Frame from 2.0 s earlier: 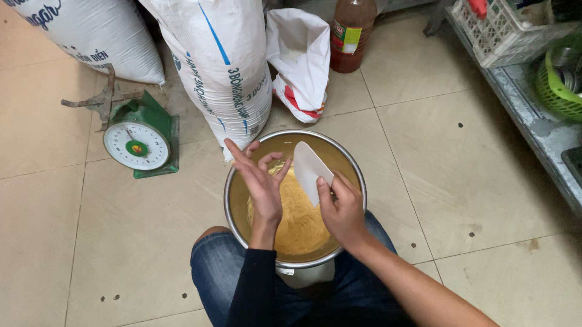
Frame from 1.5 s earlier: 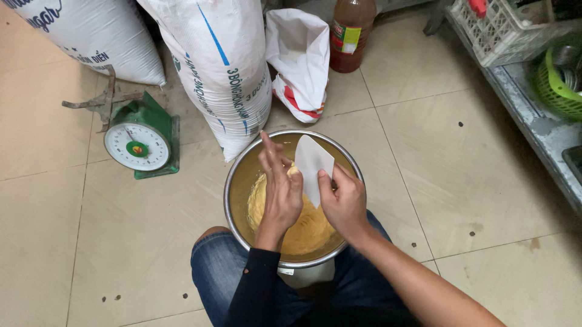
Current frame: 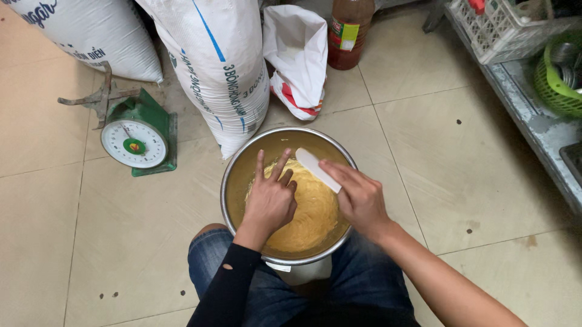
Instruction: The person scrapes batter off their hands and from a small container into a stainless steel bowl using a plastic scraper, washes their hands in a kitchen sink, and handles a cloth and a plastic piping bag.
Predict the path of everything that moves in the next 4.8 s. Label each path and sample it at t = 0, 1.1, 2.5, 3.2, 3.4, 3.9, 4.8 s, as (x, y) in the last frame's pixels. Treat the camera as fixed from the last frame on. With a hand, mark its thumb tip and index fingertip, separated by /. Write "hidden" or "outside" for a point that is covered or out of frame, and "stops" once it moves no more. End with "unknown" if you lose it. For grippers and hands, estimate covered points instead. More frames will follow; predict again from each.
white plastic dough scraper: (317, 169) (295, 180) (291, 150) (295, 156) (300, 147) (309, 138) (285, 173)
left hand: (288, 200)/(287, 191) (304, 206)/(303, 189) (296, 212)/(293, 203) (291, 209)/(294, 199) (286, 206)/(290, 196) (277, 192)/(289, 170) (206, 158)/(241, 136)
right hand: (344, 183)/(323, 161) (321, 182)/(297, 167) (302, 146)/(306, 150) (302, 150)/(305, 153) (308, 142)/(311, 144) (318, 142)/(314, 131) (309, 187)/(291, 163)

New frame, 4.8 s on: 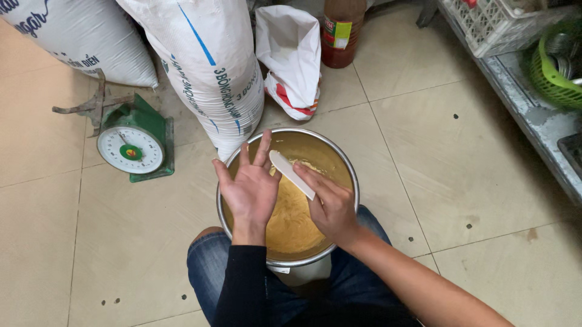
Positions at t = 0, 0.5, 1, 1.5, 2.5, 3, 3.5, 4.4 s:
white plastic dough scraper: (292, 174) (303, 145) (294, 156) (291, 173) (313, 150) (306, 153) (283, 144) (314, 132)
left hand: (212, 161)/(246, 138) (230, 166)/(266, 146) (238, 163)/(267, 144) (233, 160)/(262, 140) (289, 189)/(303, 183) (293, 185)/(287, 186) (288, 187)/(285, 173) (267, 180)/(290, 152)
right hand: (315, 188)/(297, 165) (322, 163)/(312, 136) (315, 172)/(303, 149) (316, 188)/(298, 163) (338, 165)/(318, 143) (326, 164)/(314, 148) (296, 153)/(294, 139) (321, 127)/(320, 117)

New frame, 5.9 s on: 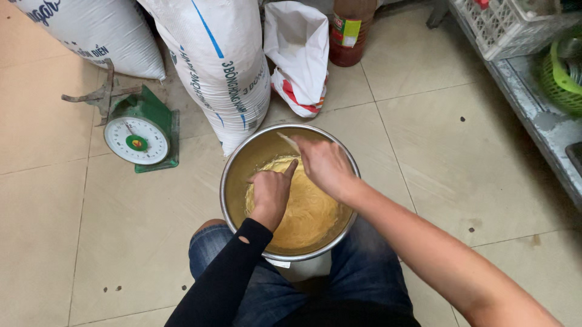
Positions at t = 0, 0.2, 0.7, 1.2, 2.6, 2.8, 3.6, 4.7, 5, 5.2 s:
white plastic dough scraper: (289, 143) (293, 143) (306, 150) (274, 149) (307, 144) (308, 137) (278, 154) (277, 165) (298, 152) (298, 157)
left hand: (277, 184)/(292, 158) (277, 181)/(286, 163) (263, 179)/(294, 160) (264, 182)/(281, 162) (263, 182)/(274, 142) (261, 168)/(227, 132) (279, 169)/(242, 125) (273, 156)/(220, 127) (278, 147)/(217, 138) (253, 146)/(269, 159)
right hand: (303, 149)/(295, 140) (297, 134)/(296, 124) (307, 140)/(306, 136) (286, 153)/(278, 144) (312, 136)/(311, 129) (317, 136)/(316, 123) (288, 160)/(284, 156) (293, 180)/(284, 161) (309, 164)/(305, 144) (312, 176)/(306, 150)

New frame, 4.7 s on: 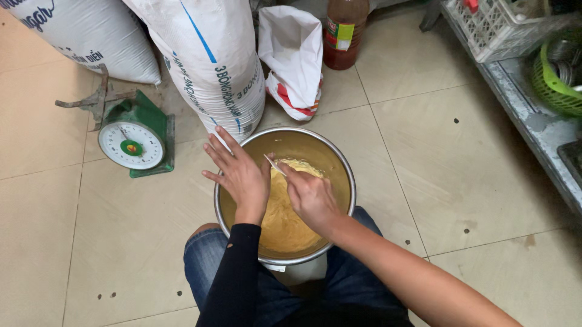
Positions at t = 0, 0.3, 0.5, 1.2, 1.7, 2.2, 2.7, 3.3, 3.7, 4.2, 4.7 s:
white plastic dough scraper: (276, 165) (295, 152) (296, 157) (274, 178) (280, 168) (267, 189) (275, 168) (271, 191) (301, 152) (271, 176) (277, 191)
left hand: (271, 156)/(217, 130) (275, 147)/(214, 140) (250, 147)/(267, 160) (253, 153)/(282, 148) (271, 158)/(292, 155) (255, 152)/(282, 144) (273, 156)/(294, 153) (239, 158)/(288, 142) (248, 156)/(302, 143) (266, 161)/(281, 146) (260, 155)/(290, 153)
right hand: (291, 180)/(282, 161) (307, 163)/(302, 144) (310, 175)/(304, 150) (301, 187)/(281, 173) (307, 182)/(286, 162) (296, 199)/(276, 185) (301, 181)/(284, 160) (298, 198)/(276, 190) (321, 168)/(307, 147) (300, 186)/(278, 170) (305, 199)/(284, 184)

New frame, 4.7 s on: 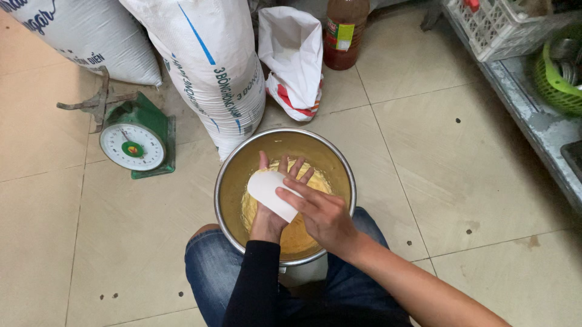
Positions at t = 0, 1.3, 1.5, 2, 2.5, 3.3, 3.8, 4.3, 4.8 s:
white plastic dough scraper: (273, 193) (302, 170) (302, 163) (299, 146) (263, 167) (266, 175) (264, 187) (304, 166) (302, 177)
left hand: (257, 158)/(287, 156) (297, 183)/(295, 125) (294, 178)/(275, 118) (200, 159)/(233, 145) (217, 165)/(266, 139) (285, 187)/(265, 147) (283, 188)/(259, 150) (246, 174)/(247, 159) (265, 156)/(278, 158)
right hand: (301, 200)/(280, 186) (297, 137)/(301, 139) (304, 148)/(308, 146) (309, 151)/(306, 137) (286, 183)/(269, 162) (294, 188)/(272, 170) (297, 192)/(270, 178) (308, 150)/(302, 151) (297, 156)/(288, 163)

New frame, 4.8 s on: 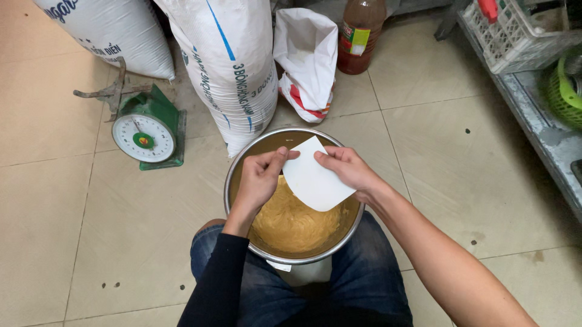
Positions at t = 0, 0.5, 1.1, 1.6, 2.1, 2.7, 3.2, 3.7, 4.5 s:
white plastic dough scraper: (317, 174) (310, 170) (308, 164) (295, 181) (278, 171) (260, 199) (267, 188) (270, 169) (266, 129)
stainless steel mixing bowl: (295, 196) (295, 196) (295, 196) (295, 196) (295, 196) (295, 196) (295, 196) (295, 196) (265, 171)
left hand: (285, 150)/(297, 153) (283, 165)/(293, 166) (290, 177)/(303, 179) (247, 165)/(243, 144) (219, 183)/(227, 165) (162, 222)/(213, 185) (221, 202)/(265, 177) (272, 182)/(265, 173) (281, 149)/(279, 141)
right hand: (315, 154)/(305, 159) (312, 151)/(304, 158) (317, 146)/(310, 150) (307, 187)/(302, 168) (284, 172)/(280, 162) (272, 205)/(268, 197) (287, 204)/(276, 184) (308, 179)/(310, 183) (297, 121)/(296, 119)

